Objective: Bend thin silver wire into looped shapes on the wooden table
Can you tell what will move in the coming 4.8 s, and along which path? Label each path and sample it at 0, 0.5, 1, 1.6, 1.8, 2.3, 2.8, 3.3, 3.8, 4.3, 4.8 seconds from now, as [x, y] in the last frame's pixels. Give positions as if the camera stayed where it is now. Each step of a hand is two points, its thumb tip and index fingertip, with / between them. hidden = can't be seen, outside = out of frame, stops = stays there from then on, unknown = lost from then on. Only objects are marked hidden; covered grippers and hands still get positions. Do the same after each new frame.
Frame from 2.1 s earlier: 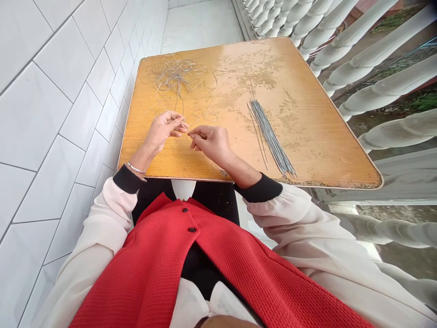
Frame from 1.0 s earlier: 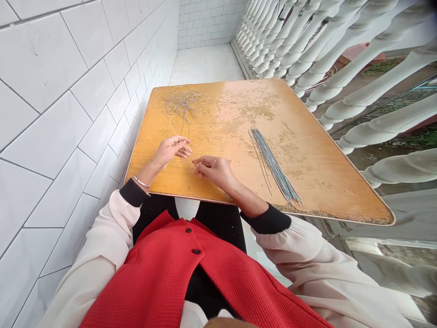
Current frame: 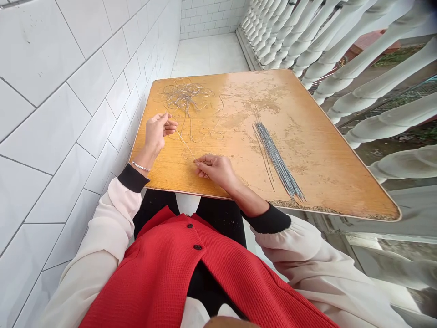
thin silver wire: [181, 138] [181, 137] [181, 140] [183, 140] [185, 138] [184, 134] [186, 141] [182, 141] [191, 150] [190, 148] [196, 159]
left hand: [169, 110]/[171, 117] [168, 107]/[171, 111] [170, 114]/[173, 117] [173, 117]/[174, 118] [176, 118]/[177, 123] [192, 134]/[191, 142] [188, 129]/[186, 138] [186, 138]/[185, 147] [188, 137]/[188, 148] [177, 130]/[183, 134] [194, 141]/[198, 147]
right hand: [195, 164]/[194, 165] [196, 167]/[193, 167] [193, 163]/[195, 163] [189, 161]/[187, 160] [196, 158]/[189, 156] [199, 154]/[193, 154] [195, 155]/[197, 159] [199, 152]/[206, 158] [205, 143]/[202, 143] [207, 142]/[202, 148] [198, 141]/[194, 149]

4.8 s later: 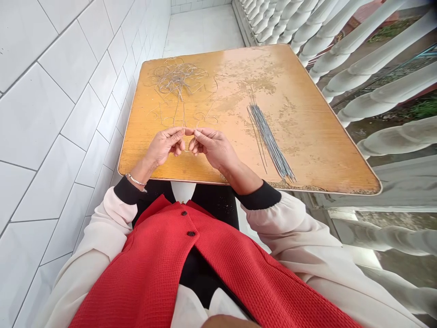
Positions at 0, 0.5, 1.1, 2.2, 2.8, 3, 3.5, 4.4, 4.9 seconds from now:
thin silver wire: [189, 146] [188, 141] [190, 125] [186, 125] [187, 124] [185, 124] [184, 129] [182, 130] [179, 133]
left hand: [187, 127]/[191, 133] [182, 132]/[188, 129] [180, 136]/[188, 136] [175, 136]/[183, 135] [178, 137]/[185, 141] [177, 134]/[185, 134] [176, 136]/[184, 135] [175, 138]/[183, 133] [176, 135]/[180, 138]
right hand: [190, 127]/[188, 136] [187, 133]/[184, 133] [192, 143]/[185, 140] [189, 138]/[180, 137] [188, 139]/[178, 140] [185, 135]/[181, 128] [189, 137]/[184, 137] [188, 132]/[182, 133] [184, 132]/[177, 132]

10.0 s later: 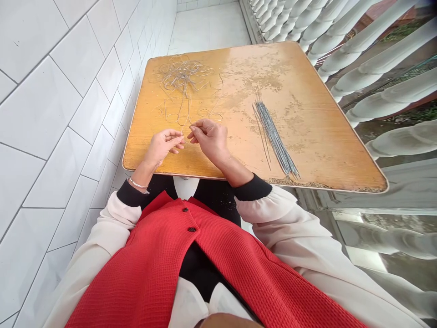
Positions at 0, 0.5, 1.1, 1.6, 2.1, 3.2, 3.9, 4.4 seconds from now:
thin silver wire: [188, 125] [188, 124] [189, 126] [189, 128] [187, 140] [185, 137] [183, 133] [185, 137]
left hand: [182, 136]/[181, 136] [178, 131]/[177, 133] [179, 128]/[179, 132] [180, 128]/[180, 134] [184, 134]/[178, 144] [177, 131]/[176, 136] [179, 129]/[178, 143] [182, 135]/[179, 145]
right hand: [188, 127]/[189, 131] [188, 130]/[189, 132] [190, 123]/[192, 134] [189, 130]/[190, 133] [185, 137]/[191, 141] [185, 127]/[188, 133] [184, 131]/[186, 135] [195, 119]/[193, 118]

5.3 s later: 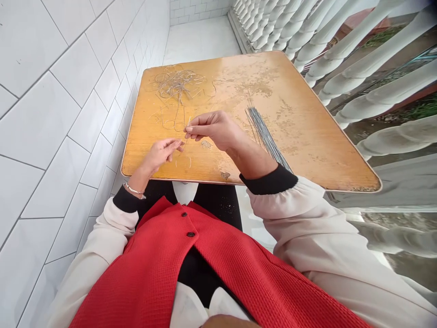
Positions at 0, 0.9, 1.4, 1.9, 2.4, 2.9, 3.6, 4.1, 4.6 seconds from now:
left hand: [183, 141]/[185, 145] [188, 141]/[189, 145] [191, 136]/[186, 146] [189, 133]/[188, 145] [190, 143]/[190, 151] [187, 135]/[186, 149] [186, 141]/[189, 147] [185, 140]/[188, 146] [184, 129]/[187, 138]

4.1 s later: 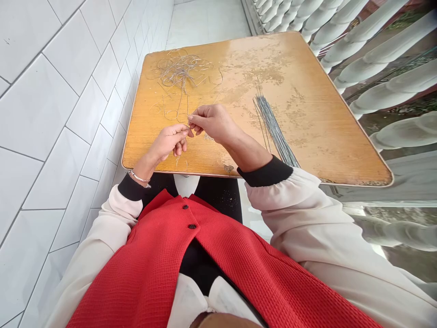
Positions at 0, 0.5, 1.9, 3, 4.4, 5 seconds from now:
thin silver wire: [186, 141] [186, 138] [185, 134] [191, 135] [159, 124] [160, 129]
left hand: [187, 131]/[191, 137] [187, 119]/[190, 129] [183, 129]/[182, 136] [187, 141]/[187, 145] [155, 126]/[153, 125] [157, 126]/[152, 129]
right hand: [181, 119]/[192, 124] [182, 115]/[194, 118] [179, 133]/[190, 138] [193, 108]/[199, 112] [181, 130]/[188, 132] [184, 135]/[187, 138]

